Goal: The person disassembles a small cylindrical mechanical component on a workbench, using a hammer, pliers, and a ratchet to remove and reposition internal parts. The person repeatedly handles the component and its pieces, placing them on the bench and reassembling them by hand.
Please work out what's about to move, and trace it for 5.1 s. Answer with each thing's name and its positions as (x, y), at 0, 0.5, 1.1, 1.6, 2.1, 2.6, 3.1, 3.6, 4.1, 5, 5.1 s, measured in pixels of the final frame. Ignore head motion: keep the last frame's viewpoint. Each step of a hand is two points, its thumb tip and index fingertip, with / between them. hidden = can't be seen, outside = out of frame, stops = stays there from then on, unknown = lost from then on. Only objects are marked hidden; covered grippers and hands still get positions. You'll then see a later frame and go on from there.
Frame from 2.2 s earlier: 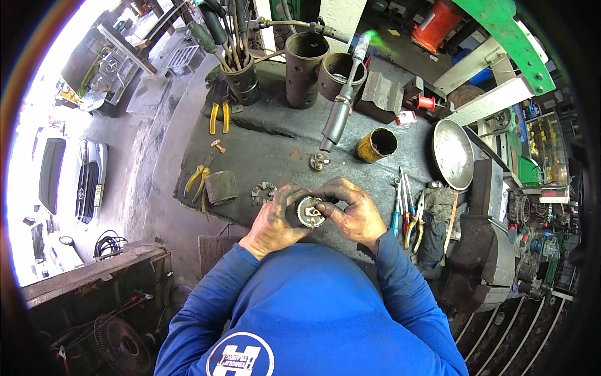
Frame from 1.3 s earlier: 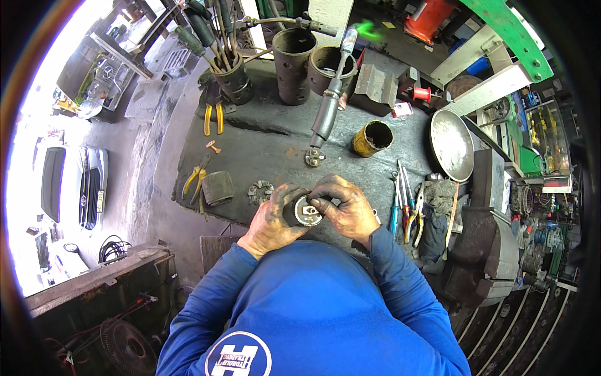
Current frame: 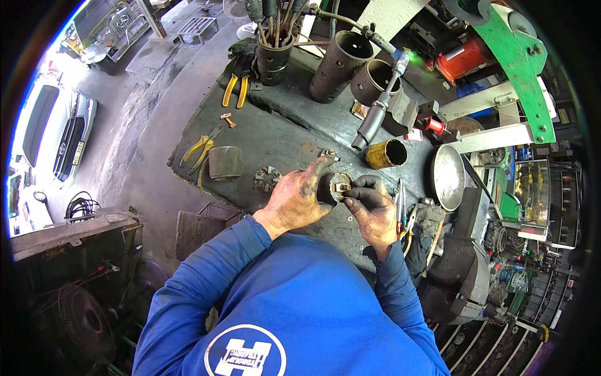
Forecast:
cylindrical metal solenoid body: (335, 188) (334, 189) (313, 189) (286, 178) (276, 174) (264, 172) (266, 171) (264, 174) (272, 175) (303, 186) (303, 186)
black solenoid cap with terminal studs: (328, 155) (328, 155) (328, 155) (328, 155) (328, 155) (328, 155) (328, 155) (328, 155) (328, 155) (350, 184) (352, 193)
left hand: (327, 205)/(325, 159) (322, 206)/(325, 162) (314, 205)/(301, 158) (293, 197)/(273, 151) (285, 191)/(262, 148) (275, 186)/(250, 148) (276, 185)/(252, 146) (275, 187)/(251, 148) (281, 192)/(256, 148) (313, 198)/(297, 164) (315, 199)/(298, 164)
right hand: (345, 203)/(347, 194) (341, 205)/(345, 197) (343, 200)/(347, 190) (326, 175)/(340, 152) (396, 121)/(398, 107) (317, 16)/(313, 13) (315, 21)/(310, 16) (326, 8)/(332, 5) (340, 187)/(352, 158) (340, 199)/(353, 175) (341, 209)/(354, 182)

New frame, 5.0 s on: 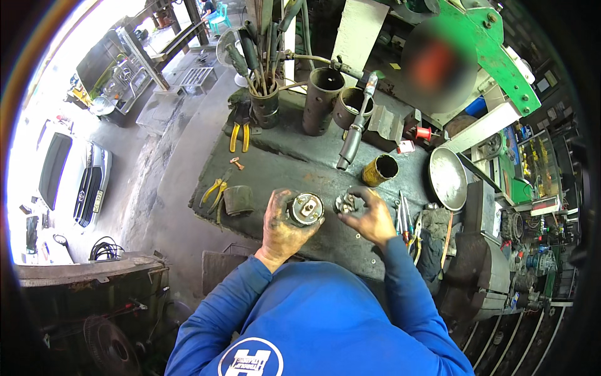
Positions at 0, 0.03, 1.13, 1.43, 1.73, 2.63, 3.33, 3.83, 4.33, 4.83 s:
cylindrical metal solenoid body: (304, 210) (305, 210) (313, 232) (316, 234) (313, 232) (302, 231) (304, 233) stops
black solenoid cap with terminal studs: (347, 203) (350, 209) (356, 226) (356, 223) (351, 220) (348, 218) (356, 221) (353, 228) (349, 231) (354, 230)
left hand: (317, 220)/(295, 192) (318, 221)/(296, 191) (322, 242)/(308, 217) (325, 246)/(312, 219) (322, 244)/(310, 218) (313, 242)/(297, 216) (314, 242)/(299, 219) stops
right hand: (342, 218)/(351, 194) (344, 227)/(352, 200) (372, 219)/(351, 221) (372, 216)/(347, 218) (369, 210)/(342, 216) (335, 227)/(351, 210) (342, 229)/(361, 211) (339, 236)/(360, 217) (335, 242)/(360, 218) (336, 244)/(372, 212)

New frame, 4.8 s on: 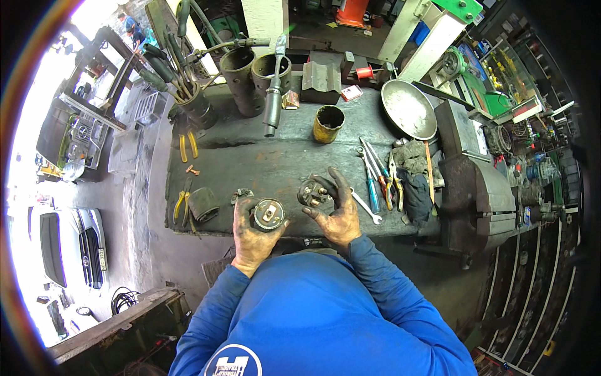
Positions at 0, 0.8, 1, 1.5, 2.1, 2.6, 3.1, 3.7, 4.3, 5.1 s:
cylindrical metal solenoid body: (268, 216) (269, 213) (268, 211) (275, 145) hidden (46, 93) (82, 164) (125, 157) (181, 172) (207, 160)
black solenoid cap with terminal studs: (313, 193) (308, 197) (310, 191) (321, 85) hidden hidden (219, 153) (298, 177) (297, 198) (297, 198)
large soldering iron with dark handle: (275, 85) (275, 85) (275, 85) (275, 85) (275, 85) (275, 85) (275, 85) (275, 85) (275, 85) (309, 102)
left hand: (283, 223)/(260, 203) (286, 221)/(258, 201) (285, 218)/(258, 197) (300, 164)/(260, 125) unknown
right hand: (303, 214)/(329, 168) (303, 212)/(313, 182) (304, 209)/(315, 176) (322, 88)/(324, 84) unknown

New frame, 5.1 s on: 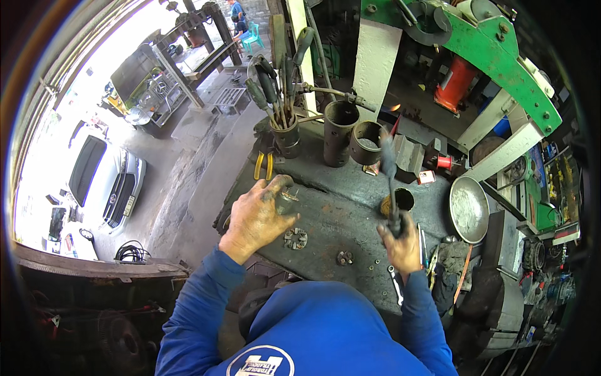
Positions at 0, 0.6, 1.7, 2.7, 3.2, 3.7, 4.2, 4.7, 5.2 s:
cylindrical metal solenoid body: (285, 199) (295, 194) (283, 223) (301, 230) (307, 229) (307, 230) (305, 229) (304, 226) (293, 204)
large soldering iron with dark handle: (392, 183) (351, 228) (367, 155) (367, 155) (367, 155) (367, 155) (367, 155) (367, 155) (373, 223)
left hand: (293, 217)/(287, 184) (294, 215)/(298, 178) (289, 238)/(283, 206) (303, 243)/(307, 213) (311, 244)/(313, 213) (311, 245)/(313, 213) (310, 243)/(306, 209) (307, 242)/(306, 207) (294, 222)/(296, 188)
right hand: (378, 226)/(387, 219) (360, 257)/(369, 247) (392, 210)/(396, 195) (406, 219)/(407, 204) (340, 255)/(331, 220) (364, 245)/(362, 216) (385, 238)/(402, 214) (364, 167)/(350, 171) (378, 258)/(388, 252)

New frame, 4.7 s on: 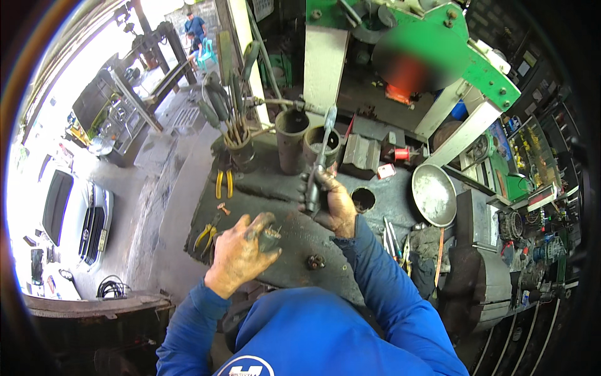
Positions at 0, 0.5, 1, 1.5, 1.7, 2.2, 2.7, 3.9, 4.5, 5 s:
cylindrical metal solenoid body: (269, 238) (254, 217) (257, 220) (259, 225) (259, 224) (259, 224) (260, 223) (253, 229) (259, 237) (261, 236)
large soldering iron with dark handle: (320, 160) (337, 225) (317, 242) (313, 240) (313, 241) (312, 242) (311, 241) (345, 164) (321, 159) (322, 158)
left hand: (274, 252)/(267, 219) (258, 235)/(256, 201) (257, 234)/(265, 199) (259, 239)/(267, 204) (259, 239)/(267, 204) (260, 239)/(267, 204) (260, 238)/(268, 204) (270, 241)/(248, 212) (279, 247)/(256, 225) (281, 250)/(261, 228)
right hand: (320, 172)/(307, 178) (349, 257)/(358, 249) (341, 265)/(348, 256) (339, 265)/(346, 255) (340, 265)/(347, 254) (340, 266)/(347, 254) (338, 267)/(345, 255) (336, 203)/(341, 205) (318, 176)/(310, 180) (358, 246)/(367, 230)

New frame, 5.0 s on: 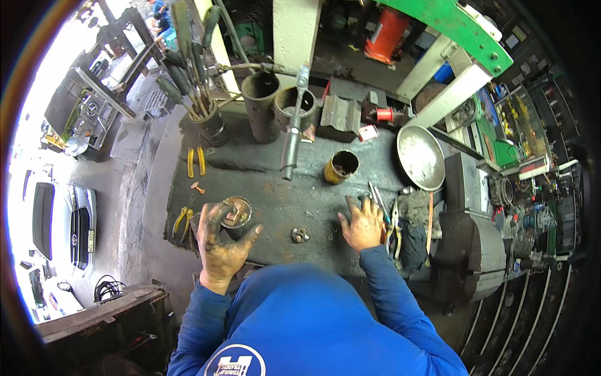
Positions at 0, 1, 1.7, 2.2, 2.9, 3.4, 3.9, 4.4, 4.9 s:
cylindrical metal solenoid body: (235, 215) (241, 207) (245, 222) (257, 212) (259, 213) (257, 213) (256, 216) (250, 214) (217, 244)
left hand: (259, 228)/(233, 207) (264, 223)/(231, 188) (249, 238)/(226, 190) (264, 223)/(258, 198) (263, 221)/(267, 203) (265, 224)/(265, 204) (269, 226)/(258, 205) (275, 229)/(222, 197) (242, 251)/(196, 231)
right hand: (343, 214)/(352, 196) (419, 216)/(436, 208) (280, 227)/(280, 213) (274, 220)/(279, 205) (271, 216)/(276, 207) (270, 220)/(274, 209) (271, 230)/(276, 199) (292, 214)/(295, 191) (274, 179)/(273, 159)

